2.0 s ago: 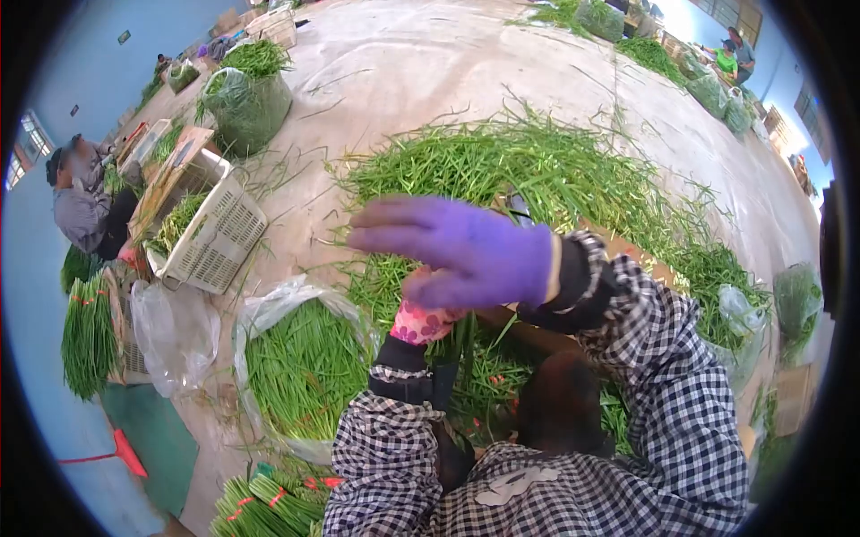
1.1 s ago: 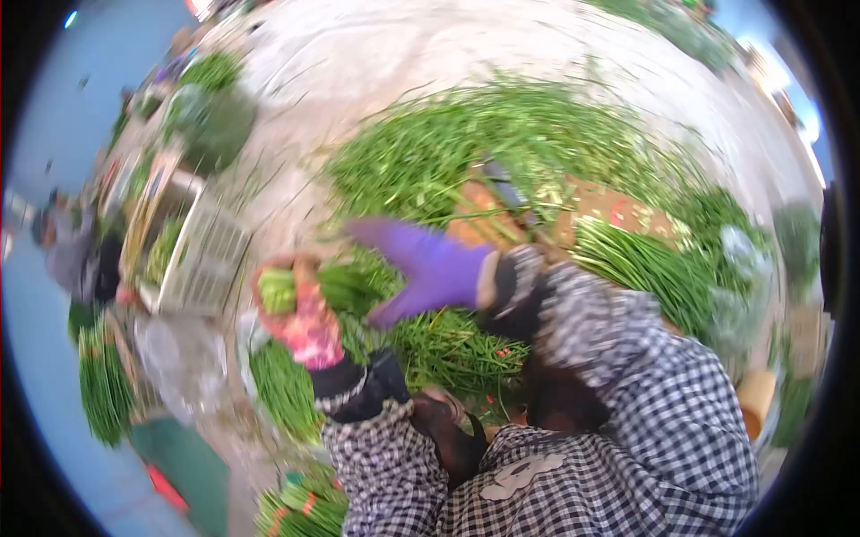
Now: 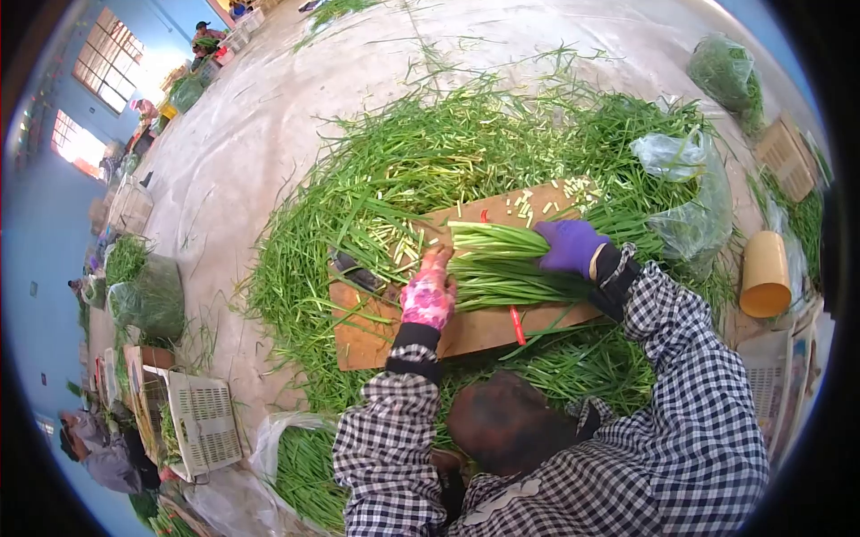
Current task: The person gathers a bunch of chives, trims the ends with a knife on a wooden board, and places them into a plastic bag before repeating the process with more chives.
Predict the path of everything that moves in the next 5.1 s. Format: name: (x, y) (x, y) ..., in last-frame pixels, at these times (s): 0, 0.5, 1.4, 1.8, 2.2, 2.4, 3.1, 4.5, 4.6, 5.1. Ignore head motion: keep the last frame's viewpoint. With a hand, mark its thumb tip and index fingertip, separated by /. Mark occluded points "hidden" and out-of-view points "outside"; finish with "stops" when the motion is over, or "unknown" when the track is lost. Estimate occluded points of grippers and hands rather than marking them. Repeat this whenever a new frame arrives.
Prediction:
bunch of green chives: (531, 242) (527, 242) (523, 245) (523, 244) (522, 248) (518, 259) (505, 265) hidden hidden hidden
clear plastic bag of chives: (304, 473) (304, 473) (304, 473) (304, 473) (304, 473) (304, 473) (304, 473) (325, 481) (329, 482) (334, 479)
left hand: (445, 282)/(444, 252) (341, 295)/(333, 285) (475, 309)/(463, 302) (472, 309)/(468, 301) (323, 332)/(335, 338) (321, 327)/(326, 324) (502, 283)/(494, 266) (392, 476)/(386, 473) (399, 476)/(389, 472) (365, 521)/(359, 532)
right hand: (540, 259)/(541, 235) (537, 262)/(532, 240) (534, 263)/(531, 239) (534, 264)/(530, 239) (535, 265)/(530, 237) (530, 277)/(523, 251) (511, 280)/(504, 240) (366, 459)/(377, 459) (373, 462)/(385, 459) (384, 452)/(398, 446)

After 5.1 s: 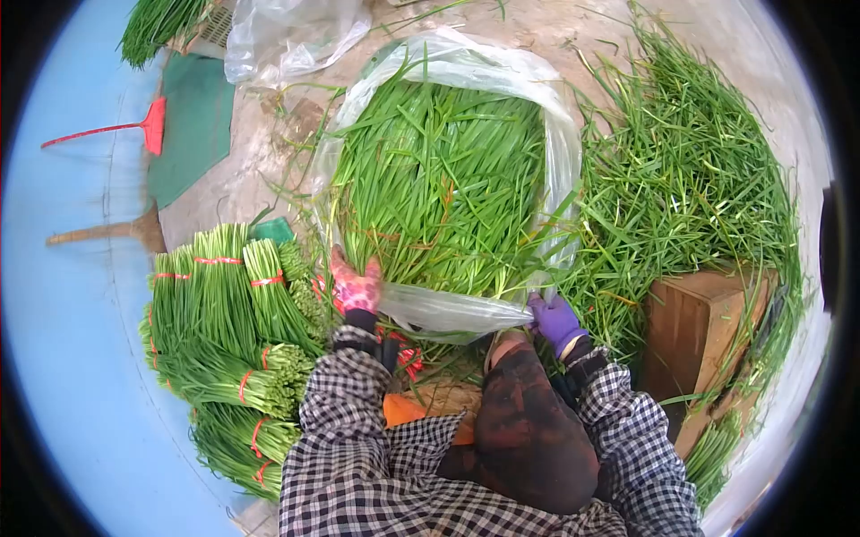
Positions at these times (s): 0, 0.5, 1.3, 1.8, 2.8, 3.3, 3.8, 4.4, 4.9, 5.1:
bunch of green chives: hidden hidden hidden (484, 228) (490, 213) (494, 203) (646, 118) (622, 286) (689, 334) (693, 321)
knife with wooden handle: (771, 317) (771, 317) (771, 317) (771, 317) (771, 317) (771, 317) (771, 317) (771, 317) (771, 317) (759, 343)
clear plastic bag of chives: (446, 188) (448, 186) (454, 190) (472, 177) stops
left hand: (378, 258)/(345, 243) (379, 250)/(348, 215) (394, 276)/(395, 251) (423, 271)/(437, 263) (491, 289)/(488, 266) (508, 287)/(496, 258) (508, 273)/(495, 242) (606, 374)/(652, 305) (703, 384)/(737, 352) (715, 373)/(737, 337)
right hand: (531, 293)/(532, 302) (533, 293)/(531, 301) (539, 294)/(537, 299) (495, 293)/(504, 260) (514, 290)/(504, 277) (520, 276)/(537, 253) (718, 259)/(704, 203) (652, 388)/(649, 381) (771, 397)/(761, 384) (744, 393)/(754, 391)

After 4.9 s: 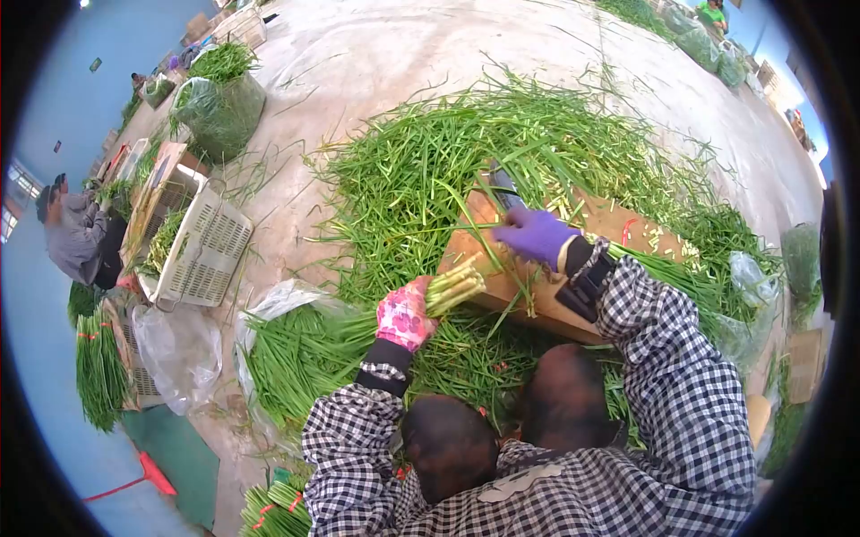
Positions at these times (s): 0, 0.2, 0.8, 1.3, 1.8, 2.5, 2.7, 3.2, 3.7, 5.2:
bunch of green chives: (370, 329) (376, 319) (384, 324) (384, 331) (389, 324) (394, 286) (394, 281) (347, 252) (354, 265) (481, 170)
knife with wooden handle: (511, 199) (516, 211) (506, 208) (510, 269) (482, 256) (518, 175) (571, 148) (551, 178) stops
left hand: (437, 318)/(431, 280) (452, 298)/(441, 268) (467, 292)/(453, 274) (466, 289)/(454, 274) (464, 287)/(453, 274) (406, 299)/(381, 278) (403, 296)/(378, 274) (371, 262)/(353, 238) (218, 293)/(233, 273) (327, 294)/(326, 282)
right hand: (493, 241)/(503, 240) (535, 245)/(550, 225) (533, 241)/(538, 228) (547, 302)/(553, 287) (511, 292)/(516, 278) (547, 194)/(545, 187) (585, 185)/(586, 176) (575, 197)/(575, 181) (506, 390)/(483, 367) (485, 93)/(476, 88)

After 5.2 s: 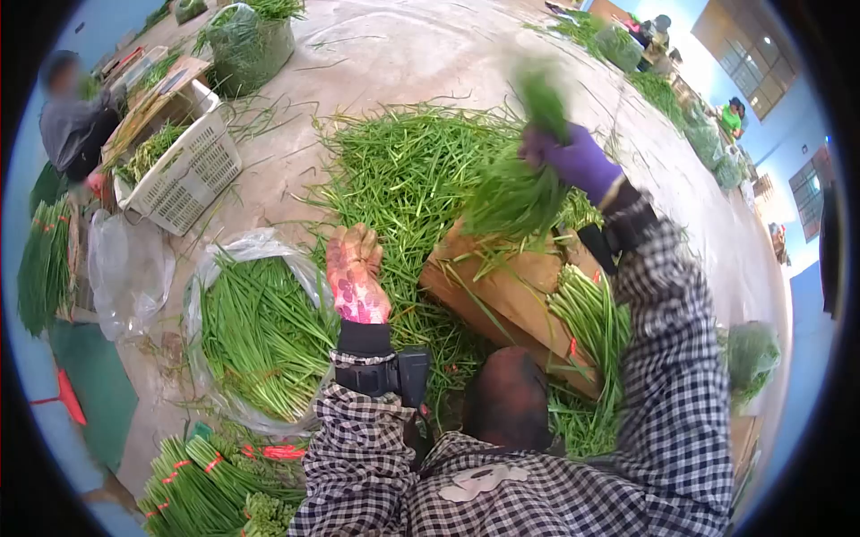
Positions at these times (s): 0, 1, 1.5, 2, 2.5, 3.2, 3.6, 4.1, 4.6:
bunch of green chives: (527, 175) (386, 94) (271, 299) (301, 278) (254, 298) (249, 322) (270, 323) (270, 329) (270, 338)
left hand: (348, 240)/(341, 230) (401, 189)/(394, 167) (210, 270)/(211, 270) (301, 257)/(304, 260) (177, 289)/(162, 264) (178, 323)/(174, 308) (157, 293)/(171, 316) (161, 300)/(172, 316) (155, 315)/(171, 333)
right hand: (556, 119)/(549, 112) (401, 148)/(384, 110) (457, 248)/(423, 238) (399, 283)/(387, 259) (511, 176)/(506, 188) (440, 256)/(428, 255) (397, 299)/(385, 286) (414, 281)/(412, 276) (426, 270)/(424, 260)

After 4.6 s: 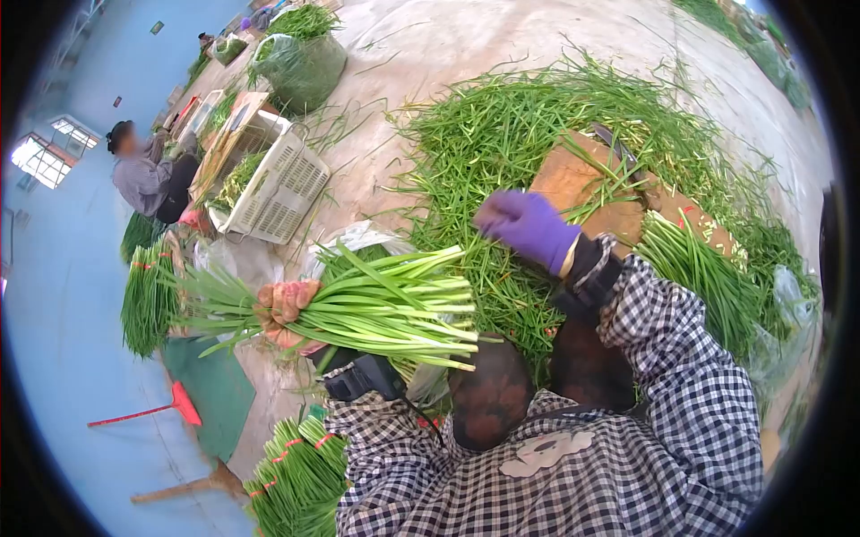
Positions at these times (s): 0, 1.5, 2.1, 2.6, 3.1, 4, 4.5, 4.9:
bunch of green chives: (352, 309) (347, 297) (347, 306) (338, 307) (363, 275) (349, 305) (369, 300) (362, 299)
left hand: (254, 302)/(269, 315) (298, 302)/(282, 316) (279, 308)/(280, 317) (252, 330)/(267, 327) (291, 289)/(315, 286) (270, 324)/(281, 325) (279, 305)/(298, 309) (272, 319)/(293, 318)
right hand: (483, 233)/(483, 225) (473, 267)/(469, 273) (529, 214)/(527, 167) (539, 205)/(539, 176) (419, 267)/(419, 297) (471, 284)/(462, 283) (470, 357)/(435, 337) (496, 312)/(504, 324)

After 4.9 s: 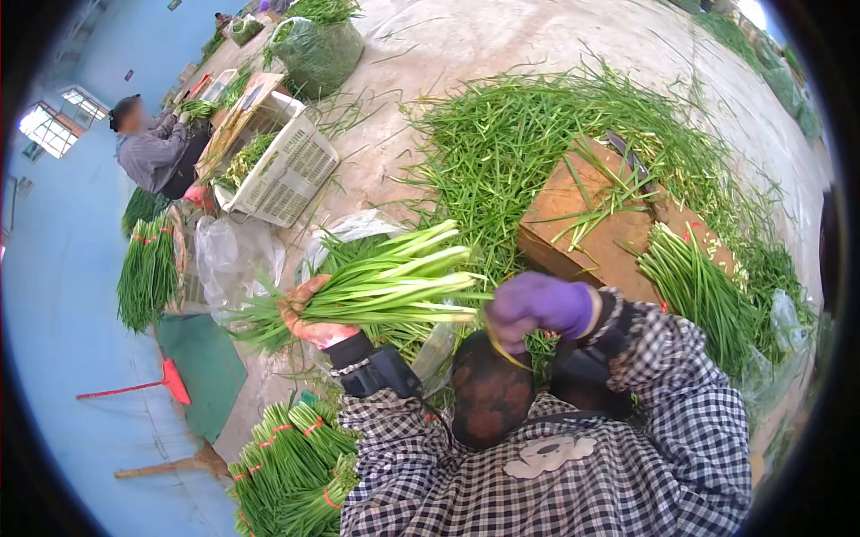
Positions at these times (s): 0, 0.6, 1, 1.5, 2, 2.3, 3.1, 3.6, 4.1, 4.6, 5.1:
bunch of green chives: (370, 286) (366, 297) (360, 301) (360, 300) (364, 287) (362, 281) (351, 289) (380, 290) (342, 286) (475, 296) (474, 287)
left hand: (275, 300)/(297, 301) (259, 309)/(283, 313) (300, 305)/(297, 300) (282, 322)/(290, 318) (276, 301)/(298, 295) (285, 300)/(302, 303) (273, 314)/(292, 311) (287, 301)/(310, 306) (264, 318)/(282, 317) (492, 351)/(485, 328) (446, 351)/(425, 295)
right hand: (509, 308)/(516, 321) (475, 292)/(483, 302) (535, 248)/(533, 226) (532, 213)/(522, 191) (475, 314)/(472, 324) (513, 270)/(502, 281) (565, 236)/(559, 247) (480, 276)/(476, 274) (558, 210)/(553, 194) (495, 237)/(444, 245) (479, 284)/(442, 263)

